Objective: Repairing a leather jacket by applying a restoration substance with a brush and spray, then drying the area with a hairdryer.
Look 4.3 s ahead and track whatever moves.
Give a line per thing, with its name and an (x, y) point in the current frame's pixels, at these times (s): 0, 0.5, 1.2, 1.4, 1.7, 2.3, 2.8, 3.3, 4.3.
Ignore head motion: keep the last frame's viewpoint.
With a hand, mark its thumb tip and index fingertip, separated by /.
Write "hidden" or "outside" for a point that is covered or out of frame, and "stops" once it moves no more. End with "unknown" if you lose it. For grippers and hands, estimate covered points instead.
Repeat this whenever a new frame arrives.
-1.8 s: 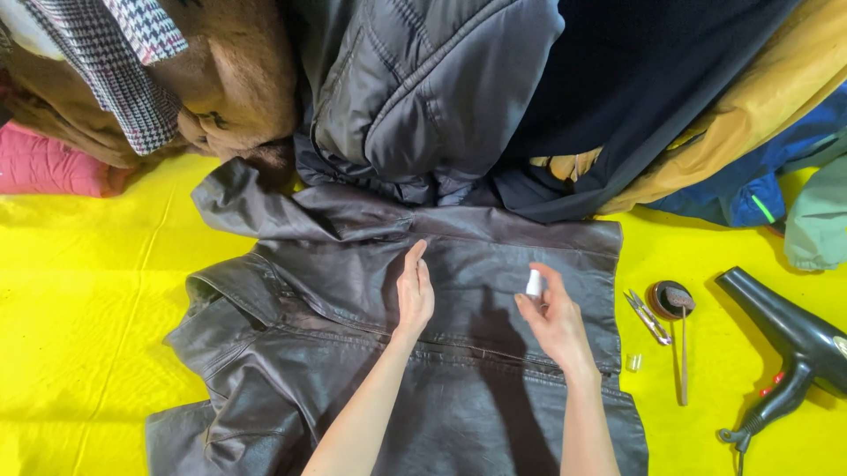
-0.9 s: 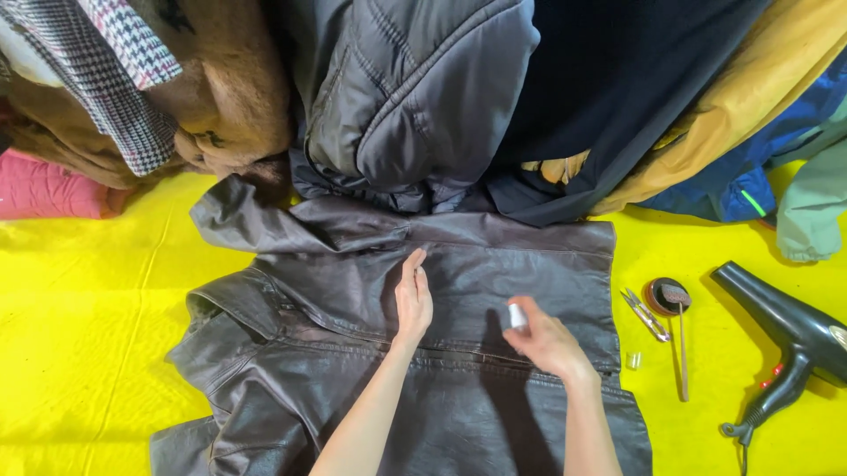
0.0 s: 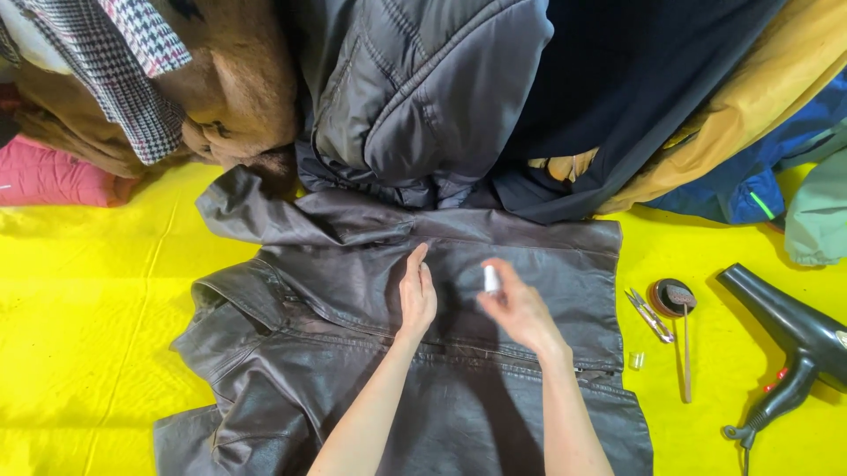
small spray bottle with white nozzle: (492, 284) (527, 295) (516, 296) (514, 304) (517, 300) (507, 298) (521, 311) (460, 277) (674, 229)
right hand: (480, 302)/(482, 269) (512, 311)/(518, 278) (506, 312)/(509, 280) (504, 320)/(503, 288) (503, 317)/(505, 284) (490, 313)/(493, 281) (513, 326)/(510, 301) (451, 292)/(450, 262) (654, 230)/(674, 227)

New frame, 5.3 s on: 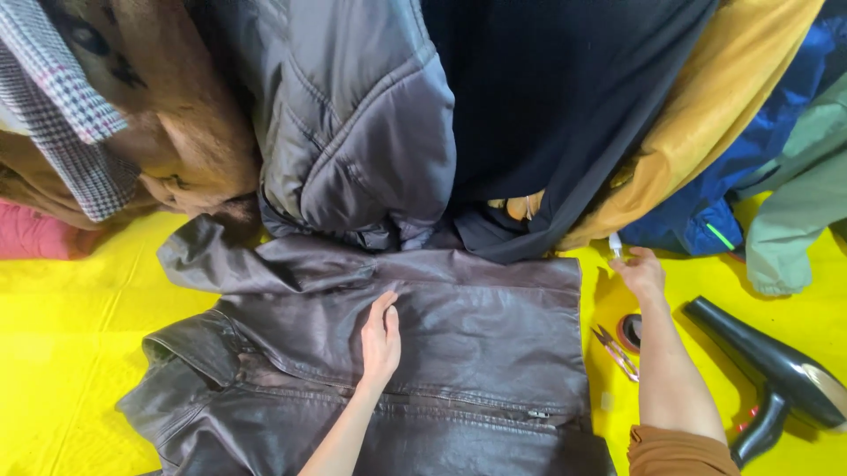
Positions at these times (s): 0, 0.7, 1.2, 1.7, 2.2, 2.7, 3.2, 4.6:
small spray bottle with white nozzle: (617, 249) (642, 269) (649, 279) (658, 274) (651, 283) stops
wooden-handled applicator brush: (655, 385) (655, 385) (655, 385) (655, 385) (655, 385) (652, 371) (561, 334) (441, 366)
left hand: (389, 307)/(393, 293) (393, 306)/(394, 294) (395, 309)/(394, 296) (393, 312)/(394, 299) (393, 312)/(396, 299) (390, 314)/(394, 300) (390, 313)/(392, 299) (401, 295)/(433, 309)
right hand: (610, 258)/(632, 248) (635, 273)/(651, 260) (630, 282)/(642, 271) (643, 279)/(657, 270) (650, 296)/(680, 281) (647, 402)/(660, 408) (593, 389)/(575, 381) (470, 399)/(450, 403)

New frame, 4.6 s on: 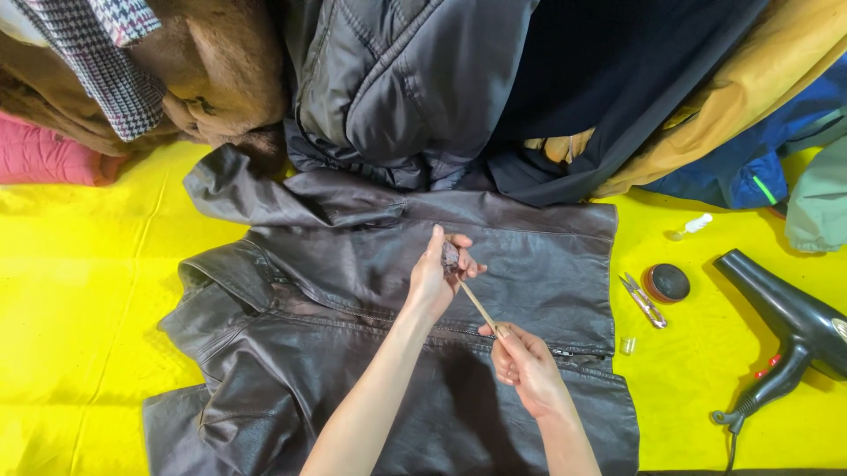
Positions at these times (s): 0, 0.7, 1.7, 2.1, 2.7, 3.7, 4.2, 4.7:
wooden-handled applicator brush: (474, 299) (465, 306) (502, 255) (482, 266) (535, 261) (497, 274) (467, 278) (475, 248)
left hand: (437, 229)/(468, 244) (432, 245)/(457, 262) (406, 256)/(415, 248) (401, 258)/(413, 247) (413, 261)/(417, 252) (425, 269)/(421, 256) (419, 264)/(420, 255) (400, 265)/(411, 243)
right hand: (500, 331)/(479, 335) (481, 340)/(469, 337) (522, 256)/(513, 251) (508, 268)/(497, 263) (547, 273)/(538, 270) (525, 280)/(516, 278) (496, 289)/(484, 280) (478, 274)/(471, 263)

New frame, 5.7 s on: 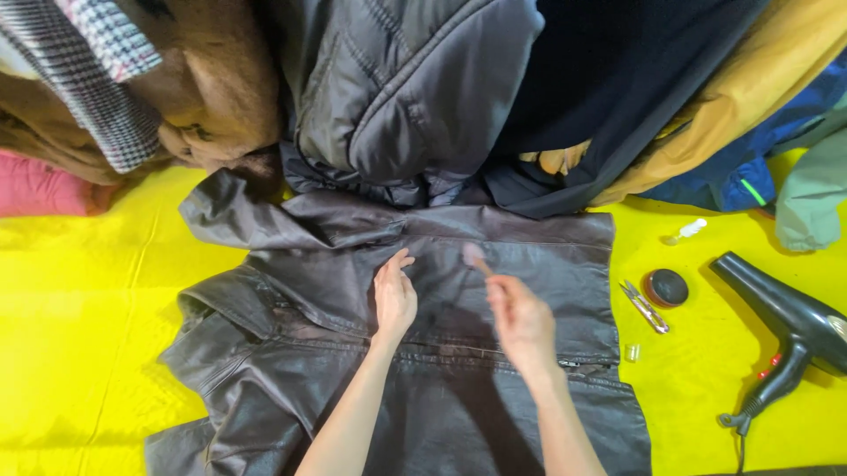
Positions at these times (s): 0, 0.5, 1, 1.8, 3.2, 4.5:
wooden-handled applicator brush: (486, 271) (483, 277) (476, 288) (482, 295) (522, 276) (494, 263)
left hand: (400, 283)/(407, 255) (400, 284)/(407, 256) (404, 280)/(408, 256) (424, 283)/(413, 258) (424, 281)/(418, 266) (422, 281)/(419, 269)
right hand: (493, 290)/(488, 286) (493, 288)/(487, 287) (494, 295)/(486, 293) (501, 300)/(493, 300) (534, 287)/(528, 287) (496, 271)/(494, 270)

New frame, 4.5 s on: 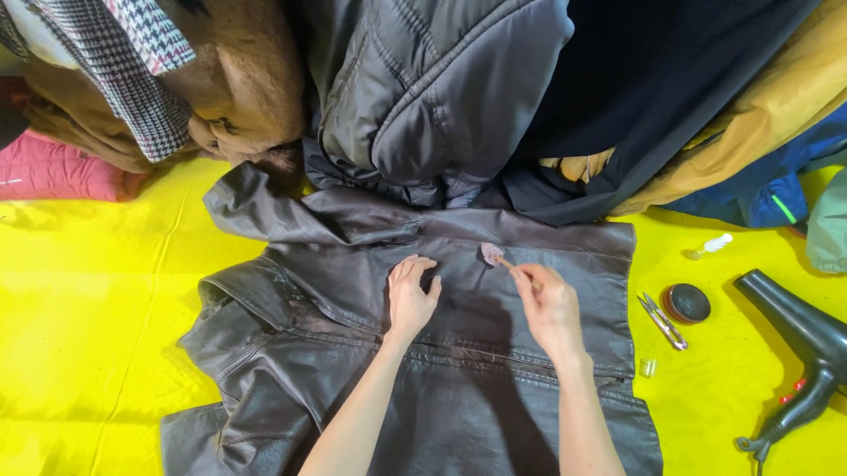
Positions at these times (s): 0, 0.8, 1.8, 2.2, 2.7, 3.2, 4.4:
wooden-handled applicator brush: (511, 267) (495, 272) (494, 285) (535, 275) (540, 284) (537, 289) (525, 283)
right hand: (513, 275)/(511, 274) (502, 295)/(495, 288) (509, 295)/(503, 292) (533, 290)/(529, 287) (540, 291)/(538, 290) (548, 298)/(544, 297) (535, 289)/(523, 285)

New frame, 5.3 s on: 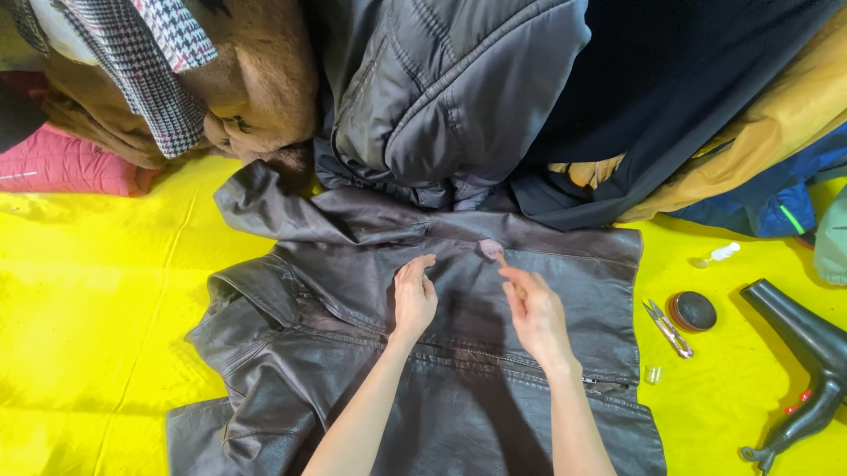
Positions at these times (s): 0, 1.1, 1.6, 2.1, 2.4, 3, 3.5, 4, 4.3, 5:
wooden-handled applicator brush: (503, 264) (544, 270) (536, 276) (506, 286) (503, 291) (484, 308) (492, 327) (493, 311) (528, 290) (534, 278)
left hand: (423, 281)/(435, 260) (423, 282)/(420, 244) (425, 282)/(422, 245) (424, 282)/(421, 246) (425, 281)/(422, 246) (426, 281)/(424, 248) stops
right hand: (504, 290)/(496, 276) (538, 297)/(533, 284) (532, 303)/(528, 294) (508, 298)/(504, 296) (497, 299)/(494, 302) (493, 310)/(488, 311) (508, 326)/(500, 334) (506, 317)/(496, 314) (535, 305)/(523, 300) (541, 297)/(531, 288)

